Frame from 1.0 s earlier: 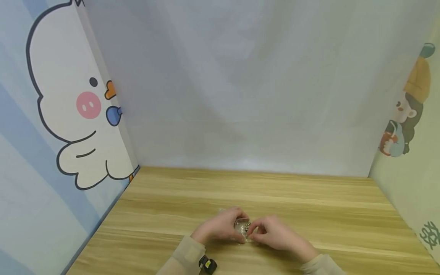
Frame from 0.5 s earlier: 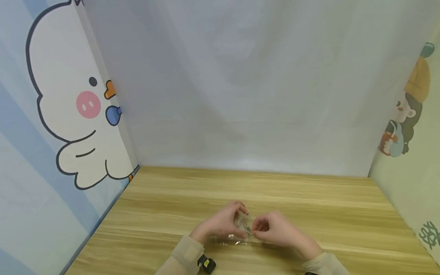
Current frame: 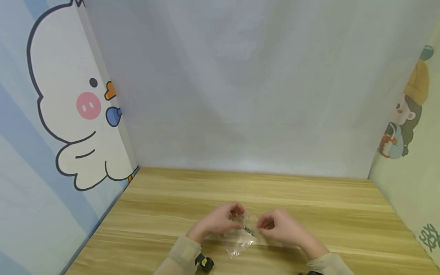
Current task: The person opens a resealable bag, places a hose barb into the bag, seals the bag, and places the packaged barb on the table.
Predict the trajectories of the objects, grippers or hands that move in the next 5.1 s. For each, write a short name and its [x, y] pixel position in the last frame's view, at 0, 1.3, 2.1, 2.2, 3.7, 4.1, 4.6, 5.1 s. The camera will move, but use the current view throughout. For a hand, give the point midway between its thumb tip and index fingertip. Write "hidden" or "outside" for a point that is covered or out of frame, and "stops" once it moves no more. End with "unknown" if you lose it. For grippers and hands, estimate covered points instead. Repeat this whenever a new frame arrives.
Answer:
clear resealable bag with small metal parts: [242, 233] [257, 216] [260, 208] [260, 208] [255, 213] [258, 216] [255, 221] [255, 220]
left hand: [240, 216] [245, 196] [245, 190] [245, 190] [250, 195] [254, 198] stops
right hand: [253, 226] [267, 196] [271, 192] [271, 192] [262, 198] [260, 200] [258, 203] [259, 204]

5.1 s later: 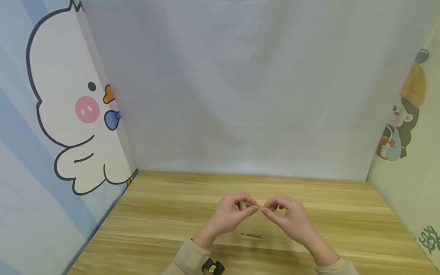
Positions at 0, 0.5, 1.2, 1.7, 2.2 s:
left hand: [254, 204] [250, 202] [246, 202] [240, 214] unknown

